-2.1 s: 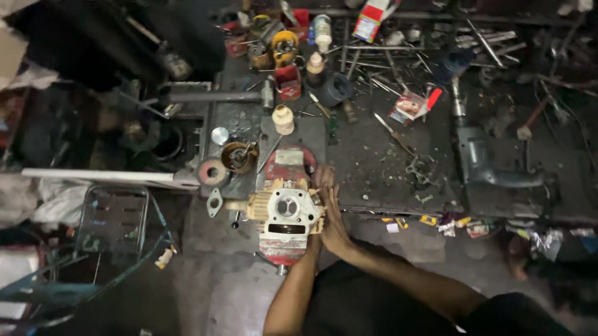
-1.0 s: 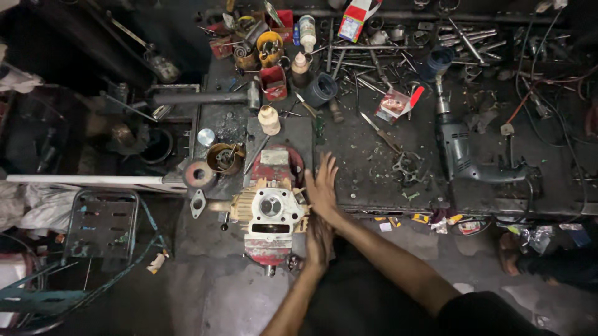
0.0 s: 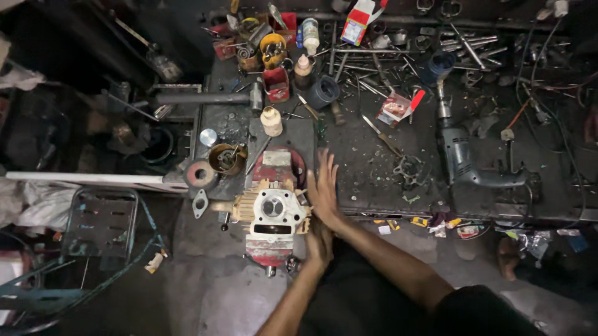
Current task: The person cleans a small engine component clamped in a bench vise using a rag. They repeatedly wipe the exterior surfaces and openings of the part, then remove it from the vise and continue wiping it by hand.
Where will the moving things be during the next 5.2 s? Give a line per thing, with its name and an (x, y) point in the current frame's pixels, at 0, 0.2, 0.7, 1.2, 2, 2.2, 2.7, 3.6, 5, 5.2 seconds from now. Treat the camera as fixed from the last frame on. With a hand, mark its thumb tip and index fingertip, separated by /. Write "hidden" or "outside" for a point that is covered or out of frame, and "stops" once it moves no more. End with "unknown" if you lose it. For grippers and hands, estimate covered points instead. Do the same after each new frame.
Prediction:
left hand: (312, 217)/(319, 202) (309, 208)/(315, 193) (307, 207)/(310, 192) (309, 211)/(314, 199) (307, 205)/(316, 194) (311, 217)/(319, 206) (310, 213)/(321, 204) (315, 219)/(323, 210) (314, 217)/(315, 211) (315, 216)/(315, 215)
right hand: (311, 186)/(325, 164) (304, 199)/(314, 174) (303, 195)/(315, 170) (304, 194)/(308, 171) (300, 203)/(313, 175) (308, 181)/(323, 160) (309, 184)/(324, 163) (308, 169)/(321, 151) (334, 111)/(321, 94) (325, 107)/(327, 89)

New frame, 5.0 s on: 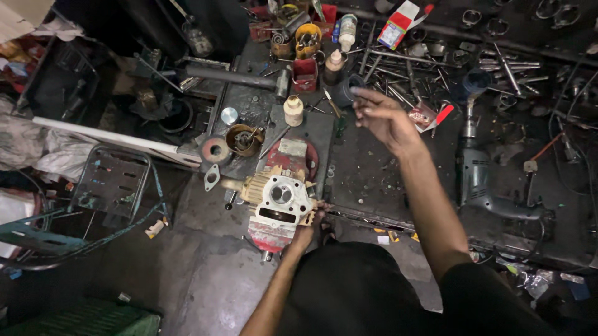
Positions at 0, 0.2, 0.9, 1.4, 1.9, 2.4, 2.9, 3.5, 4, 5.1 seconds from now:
thin metal rod: (322, 206) (323, 205) (321, 204) (323, 205) (325, 218) (328, 232) (330, 247) hidden hidden hidden
left hand: (321, 212)/(323, 206) (323, 211)/(322, 210) (320, 211)/(320, 205) (321, 210)/(323, 206) (318, 216)/(322, 206) (321, 219)/(323, 206) (324, 227)/(321, 206) (319, 205)/(328, 203) (323, 213)/(330, 208) (324, 215)/(329, 208)
right hand: (365, 110)/(354, 91) (355, 104)/(360, 87) (368, 101)/(368, 88) (376, 98)/(370, 91) (347, 164)/(315, 157) (302, 214)/(288, 193) (301, 209)/(284, 191) (321, 189)/(327, 171) (322, 179)/(334, 160) (317, 179)/(335, 159)

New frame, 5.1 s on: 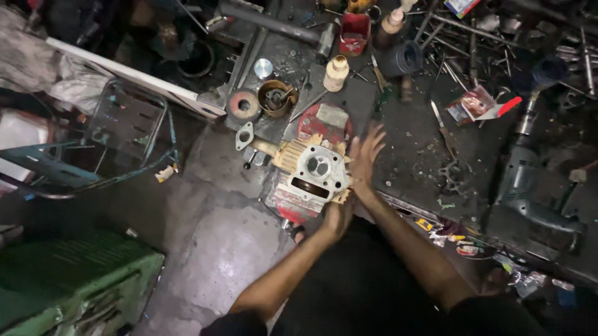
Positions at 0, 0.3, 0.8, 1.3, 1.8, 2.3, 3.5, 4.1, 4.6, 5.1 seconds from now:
left hand: (344, 188)/(350, 182) (349, 184)/(354, 177) (344, 189)/(349, 174) (337, 179)/(346, 173) (344, 176)/(352, 167) (351, 190)/(355, 179) (340, 169)/(351, 163) (341, 173)/(352, 167) (341, 173)/(353, 166) (342, 176)/(343, 165)
right hand: (348, 151)/(372, 133) (341, 158)/(366, 137) (344, 151)/(372, 132) (349, 154)/(380, 137) (339, 162)/(371, 138) (343, 163)/(373, 139) (343, 156)/(367, 134) (347, 153)/(379, 135) (347, 156)/(367, 133) (341, 162)/(364, 138)

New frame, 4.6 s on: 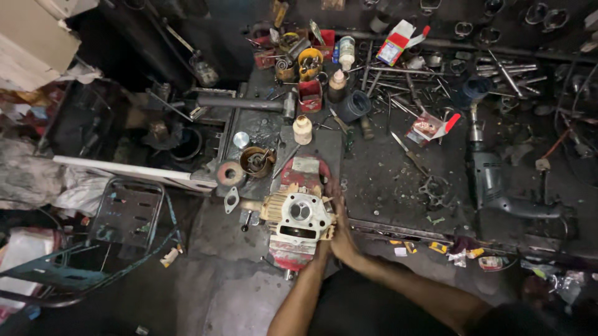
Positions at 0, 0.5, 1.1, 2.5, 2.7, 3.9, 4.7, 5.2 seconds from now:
left hand: (325, 219)/(335, 210) (326, 222)/(325, 211) (325, 223)/(336, 215) (329, 222)/(339, 218) (330, 225)/(339, 222) (329, 225)/(337, 220) (329, 221)/(338, 216) (331, 220)/(339, 215)
right hand: (322, 202)/(335, 178) (318, 209)/(333, 183) (325, 202)/(342, 180) (312, 209)/(321, 182) (319, 199)/(339, 175) (320, 208)/(337, 182) (318, 203)/(332, 179) (316, 211)/(335, 185)

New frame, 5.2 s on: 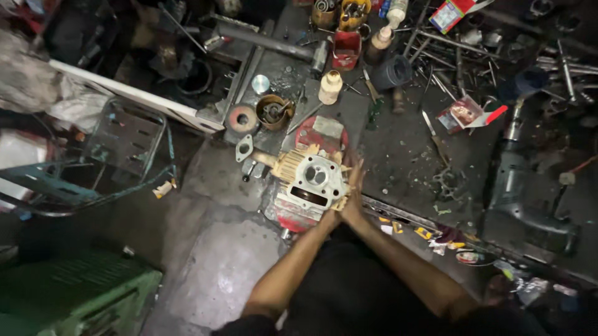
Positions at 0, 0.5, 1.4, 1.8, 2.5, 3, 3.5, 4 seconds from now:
left hand: (345, 185)/(354, 182) (342, 191)/(351, 184) (347, 193)/(351, 191) (349, 196)/(351, 187) (345, 195)/(351, 187) (340, 193)/(347, 186) (337, 207)/(342, 203) (344, 204)/(350, 209)
right hand: (334, 173)/(360, 151) (344, 163)/(370, 146) (342, 163)/(367, 144) (342, 165)/(373, 146) (347, 161)/(368, 145) (340, 170)/(364, 149) (350, 187)/(354, 175) (351, 228)/(344, 211)

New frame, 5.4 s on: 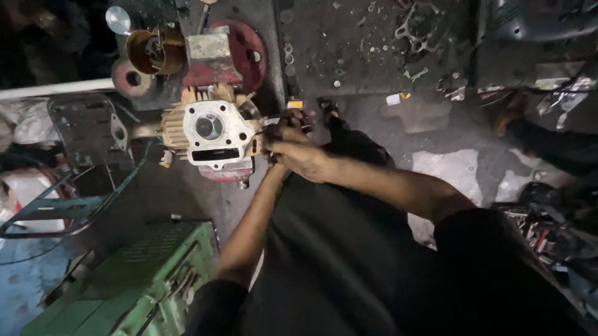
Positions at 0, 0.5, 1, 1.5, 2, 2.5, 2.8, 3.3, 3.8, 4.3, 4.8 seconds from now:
right hand: (270, 145)/(262, 135) (269, 139)/(259, 132) (267, 139)/(258, 131) (266, 141)/(258, 131) (265, 142)/(258, 128) (270, 138)/(262, 126) (270, 138)/(263, 116) (267, 139)/(258, 119) (260, 142)/(254, 124) (263, 140)/(258, 122) (260, 142)/(257, 127)

